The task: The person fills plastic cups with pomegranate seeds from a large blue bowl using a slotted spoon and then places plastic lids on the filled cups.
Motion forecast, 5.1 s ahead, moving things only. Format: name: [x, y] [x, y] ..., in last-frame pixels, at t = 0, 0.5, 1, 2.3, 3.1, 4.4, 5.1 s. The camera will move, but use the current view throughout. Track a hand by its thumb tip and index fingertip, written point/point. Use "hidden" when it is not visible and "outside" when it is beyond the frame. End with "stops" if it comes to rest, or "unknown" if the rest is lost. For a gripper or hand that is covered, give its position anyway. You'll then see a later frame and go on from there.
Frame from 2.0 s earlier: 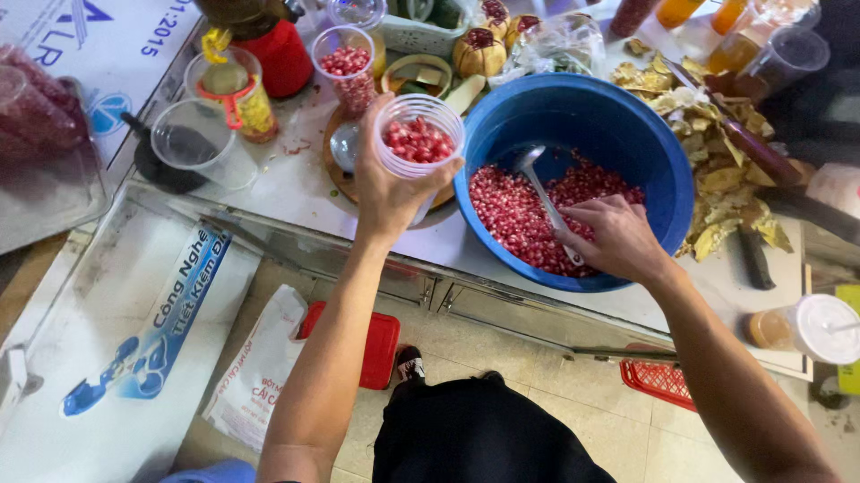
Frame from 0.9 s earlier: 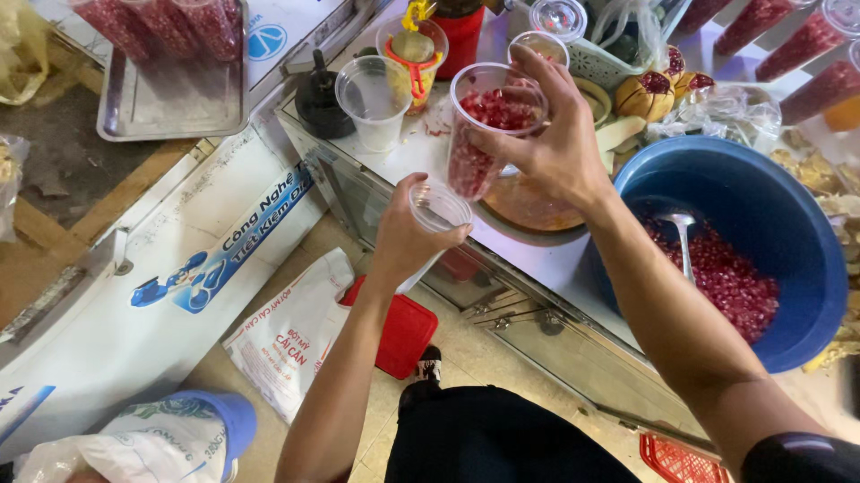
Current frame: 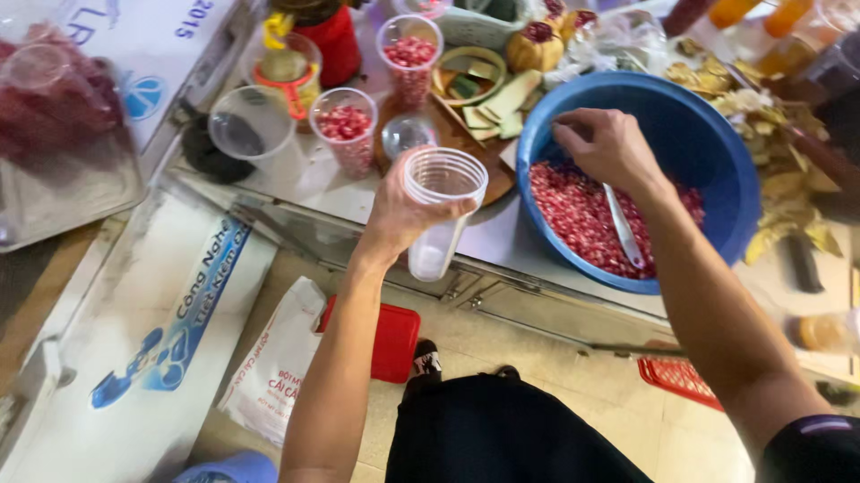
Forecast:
metal slotted spoon: [618, 221] [643, 169] [674, 150] [772, 143] [649, 155] [725, 139] [656, 191]
stack of clear plastic cups: [438, 212] [530, 169] [531, 178] [561, 157] [542, 149] [561, 129] [551, 149]
left hand: [471, 209]/[440, 151] [585, 173]/[540, 114] [586, 179]/[539, 123] [640, 182]/[613, 108] [594, 149]/[537, 85] [613, 133]/[560, 56] [600, 155]/[551, 84]
right hand: [558, 132]/[557, 119] [638, 188]/[627, 172] [691, 135]/[685, 142] [811, 135]/[777, 134] [649, 175]/[648, 162] [714, 158]/[714, 143] [670, 180]/[644, 185]

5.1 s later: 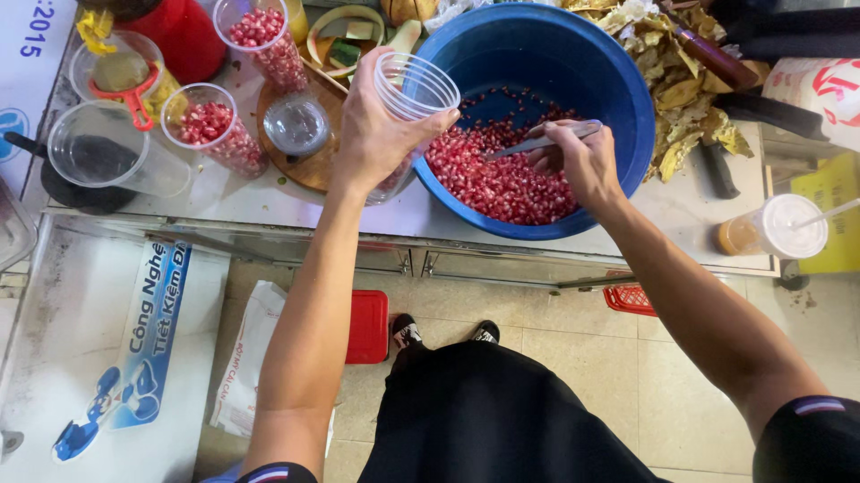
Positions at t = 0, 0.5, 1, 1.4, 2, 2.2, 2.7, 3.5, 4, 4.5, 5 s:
metal slotted spoon: [531, 144] [626, 57] [611, 39] [506, 96] [554, 134] [593, 110] [714, 27] [543, 126] [685, 61] [732, 47] [597, 110]
stack of clear plastic cups: [406, 121] [436, 113] [432, 68] [391, 109] [407, 97] [433, 67] [548, 82] [435, 66] [498, 89] [559, 89] [486, 84]
left hand: [454, 118]/[391, 48] [507, 127]/[454, 41] [493, 66]/outside [437, 109]/[364, 32] [457, 102]/[387, 14] [487, 79]/outside [594, 110]/[540, 8] [473, 65]/outside [540, 100]/[480, 20] [603, 113]/[551, 18] [536, 105]/[471, 1]
right hand: [554, 126]/[532, 135] [696, 28]/[660, 35] [637, 71]/[635, 49] [523, 118]/[518, 102] [581, 108]/[561, 118] [655, 74]/[629, 85] [780, 32]/[752, 26] [567, 131]/[563, 123] [754, 39]/[722, 47] [809, 51]/[769, 39] [640, 104]/[626, 101]

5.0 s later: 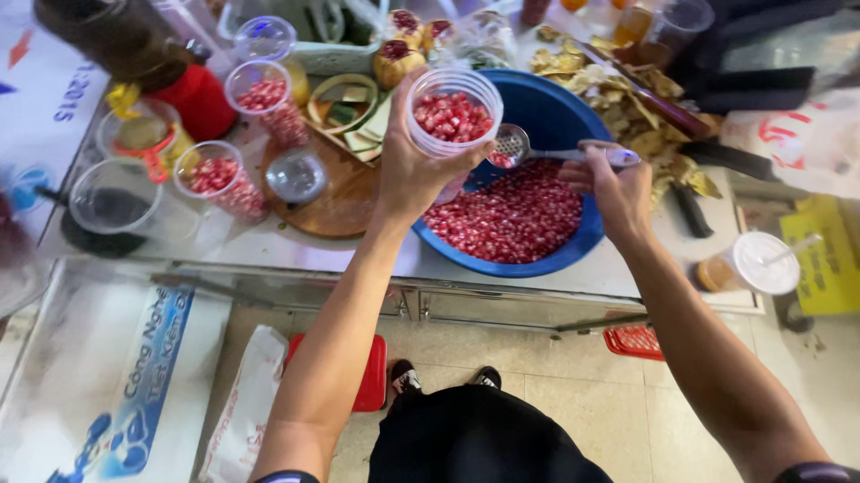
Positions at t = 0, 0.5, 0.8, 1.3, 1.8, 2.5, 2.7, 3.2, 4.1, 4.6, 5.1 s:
metal slotted spoon: [554, 153] [495, 194] [492, 203] [435, 227] [435, 227] [435, 227] [435, 227] [435, 227] [435, 227] [503, 164] [588, 130]
stack of clear plastic cups: [450, 134] [305, 192] [297, 210] [311, 201] [283, 195] [285, 206] [280, 199] [283, 223] [299, 220] [401, 196] [439, 189]
clear plastic cup of pomegranate seeds: [453, 121] [317, 163] [314, 187] [330, 183] [312, 169] [305, 163] [302, 160] [321, 101] [335, 120] stops
left hand: [493, 149]/[434, 69] [338, 195]/[262, 137] [333, 218]/[264, 166] [351, 213]/[269, 162] [324, 205]/[262, 142] [312, 195]/[260, 138] [310, 191]/[259, 130] [310, 207]/[263, 165] [311, 206]/[298, 164] [428, 182]/[406, 133] [484, 174]/[450, 130]
right hand: [595, 147]/[583, 145] [516, 233]/[516, 195] [514, 248]/[509, 201] [310, 235]/[290, 130] [289, 211]/[282, 101] [280, 192]/[274, 85] [282, 184]/[273, 83] [290, 88]/[312, 23] [415, 117]/[417, 100] [514, 184]/[504, 178] [585, 135]/[582, 122]

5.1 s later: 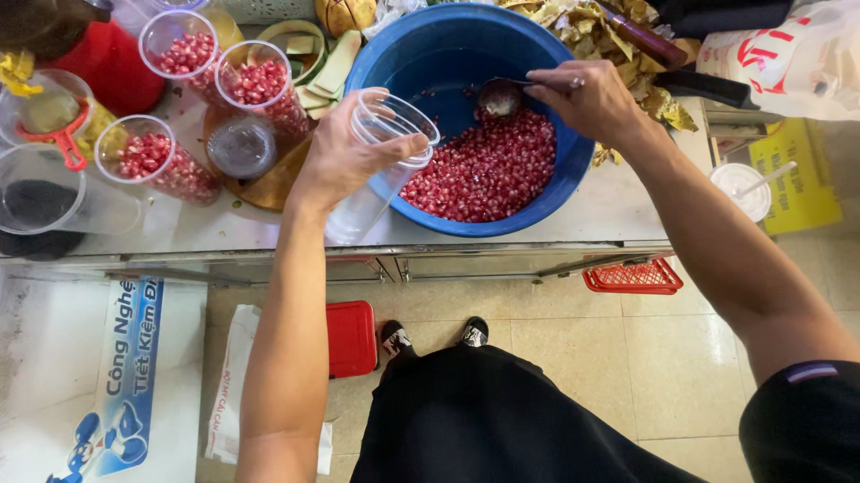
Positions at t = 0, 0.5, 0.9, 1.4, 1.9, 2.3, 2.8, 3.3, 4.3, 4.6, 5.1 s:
metal slotted spoon: [527, 90] [565, 108] [569, 83] [583, 20] [545, 115] [555, 115] [532, 84] [519, 115] [539, 63] [558, 23] [449, 119]
stack of clear plastic cups: [376, 165] [391, 148] [388, 126] [416, 54] [378, 121] [381, 141] [434, 86] [360, 117] [446, 75] [401, 70] [332, 95]
left hand: [421, 146]/[383, 95] [449, 143]/[400, 80] [476, 152]/[438, 71] [478, 57]/outside [432, 113]/[371, 46] [461, 147]/[416, 83] [496, 81]/[425, 11] [416, 97]/[351, 35] [503, 81]/[434, 10] [455, 58]/outside [374, 83]/[297, 12]
right hand: [534, 89]/[531, 74] [564, 99]/[558, 105] [591, 55]/[572, 67] [575, 66]/[568, 45] [546, 117]/[544, 114] [570, 92]/[555, 107] [543, 95]/[536, 79] [524, 118]/[522, 109] [560, 66]/[547, 59] [587, 37]/[580, 20] [462, 121]/[459, 116]

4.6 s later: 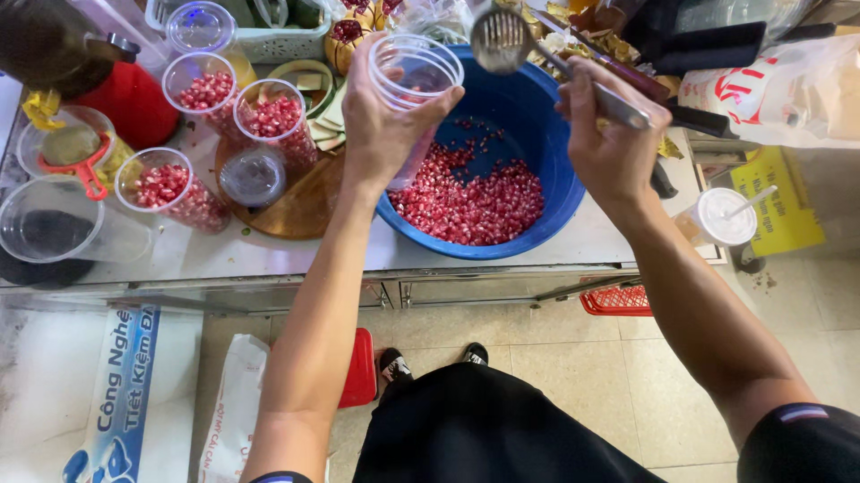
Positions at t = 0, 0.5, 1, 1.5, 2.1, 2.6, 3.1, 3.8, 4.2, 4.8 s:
metal slotted spoon: [554, 64] [457, 147] [507, 144] [603, 56] [516, 139] [532, 140] [567, 99] [468, 184] [400, 197] [400, 197]
stack of clear plastic cups: [410, 105] [346, 128] [384, 119] [469, 115] [414, 111] [416, 124] [478, 118] [372, 126] [275, 211] [188, 283]
clear plastic cup of pomegranate seeds: hidden hidden hidden hidden hidden hidden hidden [372, 102] [302, 180] [237, 241]
left hand: [460, 94]/[384, 31] [386, 117]/[316, 56] [420, 116]/[361, 46] [512, 134]/[453, 61] [452, 117]/[385, 51] [452, 136]/[393, 65] [517, 130]/[462, 62] [406, 127]/[334, 50] [314, 216]/[241, 149] [237, 295]/[106, 234]
right hand: [579, 75]/[572, 59] [465, 149]/[461, 145] [532, 116]/[518, 130] [653, 26]/[624, 36] [521, 137]/[518, 128] [559, 113]/[544, 126] [597, 110]/[587, 97] [482, 207]/[465, 193] [409, 194]/[393, 168] [190, 301]/[158, 209]

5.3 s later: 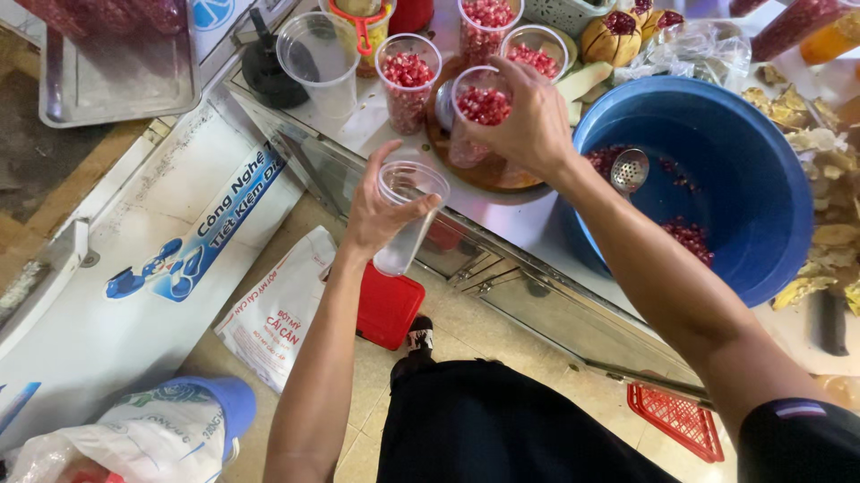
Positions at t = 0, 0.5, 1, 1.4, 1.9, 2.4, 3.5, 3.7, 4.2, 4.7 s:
metal slotted spoon: [628, 181] [628, 181] [645, 221] [767, 215] [781, 252] [844, 219] [735, 242] [738, 241] outside [772, 187]
stack of clear plastic cups: [406, 215] [456, 206] [567, 199] [598, 196] [614, 196] [657, 179] [621, 192] [624, 192] [686, 178] [644, 155]
left hand: [438, 207]/[399, 141] [486, 218]/[461, 136] [613, 202]/[588, 136] [643, 216]/[620, 146] [663, 221]/[636, 148] [713, 233]/[699, 157] [672, 205]/[642, 139] [677, 208]/[645, 140] [739, 216]/[708, 134] [709, 165]/[666, 83]
right hand: [464, 126]/[493, 52] [513, 121]/[534, 81] [655, 246]/[633, 236] [764, 208]/[763, 204] [766, 234]/[751, 240] outside/[847, 213] [728, 236]/[718, 234] [752, 231]/[729, 233] outside [764, 185]/[765, 175]

